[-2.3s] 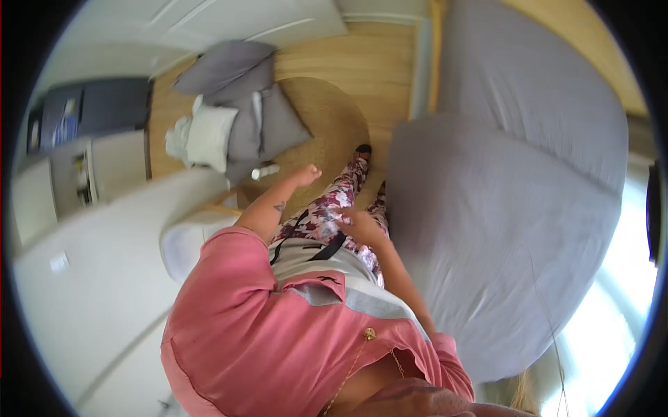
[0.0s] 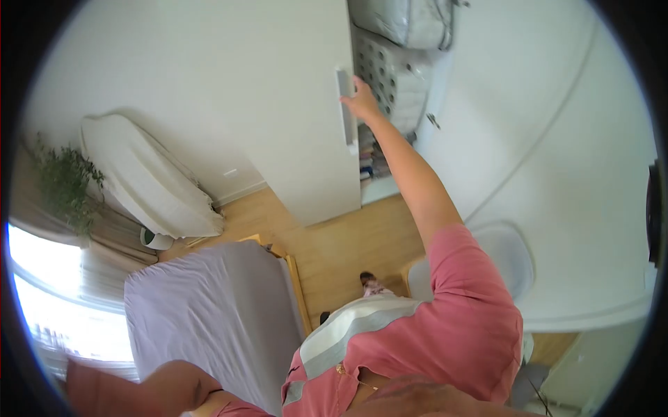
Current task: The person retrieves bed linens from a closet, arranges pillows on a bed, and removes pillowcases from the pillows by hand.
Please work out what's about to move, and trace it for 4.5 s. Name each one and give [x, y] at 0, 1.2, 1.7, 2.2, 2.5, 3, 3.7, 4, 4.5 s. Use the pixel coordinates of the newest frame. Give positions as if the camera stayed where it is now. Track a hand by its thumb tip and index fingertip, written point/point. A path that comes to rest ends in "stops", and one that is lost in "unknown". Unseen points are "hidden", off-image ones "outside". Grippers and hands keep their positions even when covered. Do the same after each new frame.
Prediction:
white closet door: [292, 104] [226, 147] [184, 195] [190, 197] [197, 182] [233, 132] [268, 107] stops
folded blue-gray linen: hidden [356, 90] [346, 86] [340, 76] [345, 55] [383, 123] [501, 373] outside outside
right hand: [339, 88]/[357, 70] [332, 198]/[327, 193] [357, 104]/[363, 100] [339, 77]/[345, 75] [350, 51]/[354, 52] [423, 147]/[410, 133] [480, 383]/[488, 374] outside outside

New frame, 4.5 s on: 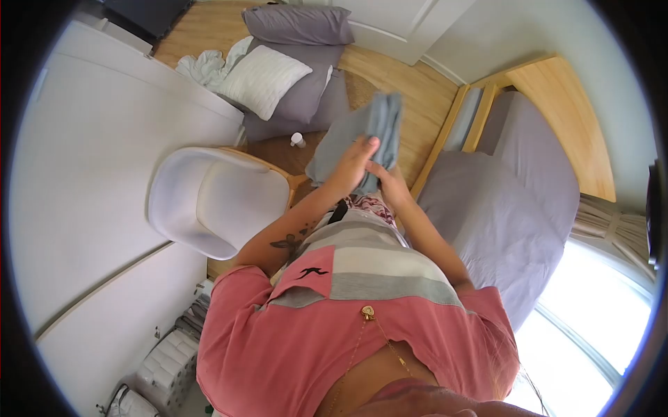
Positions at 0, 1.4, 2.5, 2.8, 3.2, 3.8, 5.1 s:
folded blue-gray linen: [357, 141] hidden hidden hidden hidden [541, 175] hidden
striped gray pillow: [297, 25] [297, 25] [336, 2] outside [524, 82] [549, 290] [472, 218]
gray pillow: [311, 56] [311, 56] [308, 28] [349, 14] [405, 11] [566, 103] [559, 166]
left hand: [372, 141]/[379, 137] [317, 107]/[320, 110] [316, 33]/[316, 39] outside/[327, 8] outside [586, 32]/[588, 42] [490, 142]/[486, 130]
right hand: [373, 160]/[370, 148] [379, 75]/[380, 70] outside outside [602, 129]/[609, 141] [590, 298]/[588, 309] [471, 301]/[467, 306]

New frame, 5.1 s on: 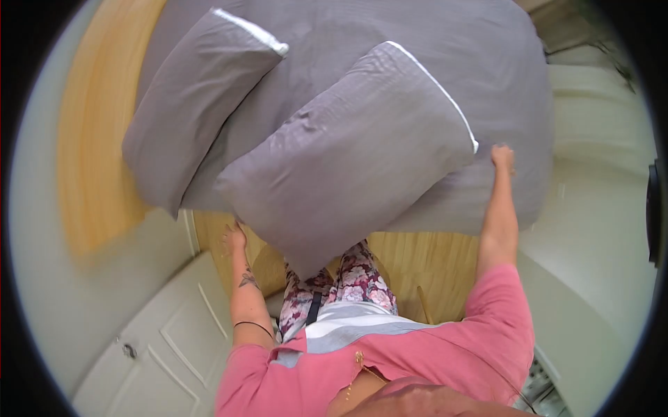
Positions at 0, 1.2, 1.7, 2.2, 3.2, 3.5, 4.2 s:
striped gray pillow: [350, 156] [324, 165] [327, 170] [335, 162] [311, 180] [308, 181] [315, 182]
left hand: [233, 214]/[223, 219] [226, 209]/[209, 208] [240, 262]/[229, 261] [246, 308]/[242, 306] [215, 280]/[208, 267] [300, 211]/[282, 192] [214, 222]/[199, 218]
right hand: [486, 137]/[492, 135] [379, 78]/[396, 67] [326, 154]/[321, 139] [449, 97]/[456, 89] [457, 186]/[452, 183] [336, 214]/[332, 198] [415, 135]/[420, 135]

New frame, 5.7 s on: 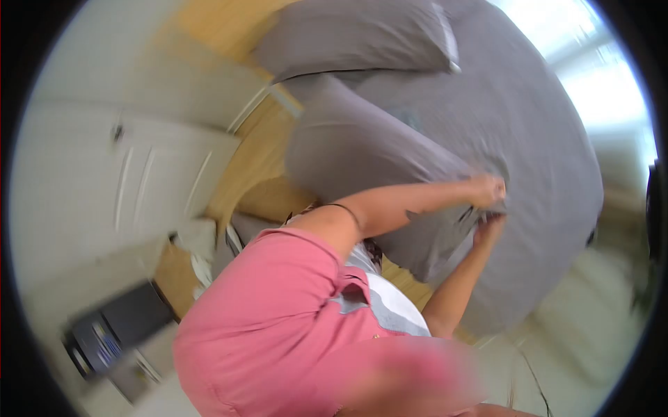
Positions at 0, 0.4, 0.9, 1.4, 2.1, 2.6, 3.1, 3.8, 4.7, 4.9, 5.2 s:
striped gray pillow: [376, 167] [408, 159] [455, 134] stops
gray pillow: hidden [227, 266] [227, 266] [229, 263] [194, 222] [428, 192] [454, 202] [454, 190] [536, 178] [540, 181] [519, 196]
left hand: [503, 198]/[496, 196] [342, 154]/[339, 143] [252, 261]/[255, 265] [235, 267]/[242, 265] [159, 268]/[153, 248] [276, 85]/[287, 59] [435, 169]/[438, 133] [428, 146]/[421, 118] outside/[398, 10] outside/[380, 1] [514, 145]/[484, 120]
right hand: [506, 209]/[501, 200] [476, 170]/[478, 170] [295, 180]/[292, 178] [269, 192]/[271, 192] [211, 136]/[230, 125] [464, 278]/[479, 268] [411, 255]/[412, 250] [510, 268]/[499, 267] [603, 268]/[598, 255] [609, 275]/[605, 260] [593, 309]/[594, 297]

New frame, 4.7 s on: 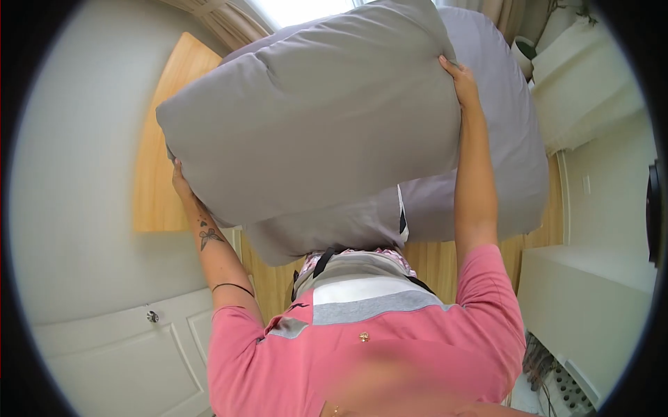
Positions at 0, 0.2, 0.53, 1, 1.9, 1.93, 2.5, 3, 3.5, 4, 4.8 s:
striped gray pillow: [329, 227] [329, 227] [329, 227] [329, 227] [329, 227] [329, 227] [294, 196] [247, 206] [244, 201] [224, 192] [233, 195]
gray pillow: [313, 120] [295, 139] [353, 138] [484, 143] [475, 143] [477, 141] [521, 153] stops
left hand: [177, 159]/[188, 156] [164, 171]/[176, 165] [220, 160]/[230, 158] [367, 222]/[361, 203] [338, 251]/[342, 253] [336, 250]/[341, 252] [263, 256]/[274, 258] [240, 239]/[249, 235] [237, 223]/[243, 221] [181, 204]/[187, 206] [169, 127]/[168, 118]
right hand: [439, 58]/[434, 61] [437, 51]/[431, 53] [523, 80]/[515, 75] [455, 164]/[469, 151] [409, 120]/[408, 125] [414, 119]/[412, 125] [392, 228]/[397, 223] [407, 172]/[420, 166] [419, 132]/[423, 143] [363, 24]/[385, 32] [212, 124]/[216, 108]

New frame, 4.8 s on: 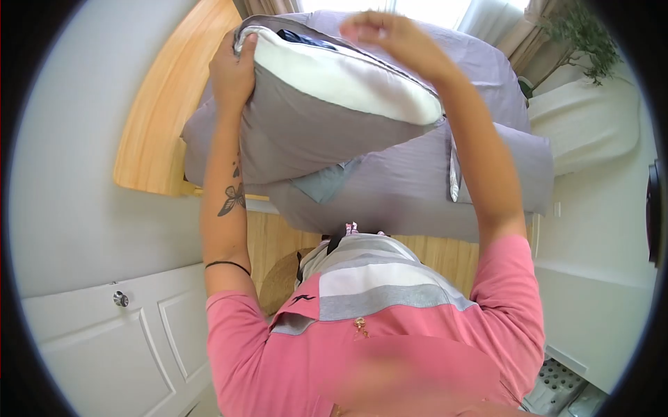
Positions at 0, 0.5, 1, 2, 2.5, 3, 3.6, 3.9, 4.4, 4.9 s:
striped gray pillow: [329, 115] [301, 126] [290, 123] [371, 87] [320, 73] [317, 187] [299, 166] [318, 143] [322, 145] [325, 139]
left hand: [257, 34]/[248, 31] [194, 58]/[201, 63] [158, 74]/[163, 80] unknown
right hand: [346, 39]/[338, 32] [290, 117]/[275, 83] [397, 89]/[399, 84] unknown

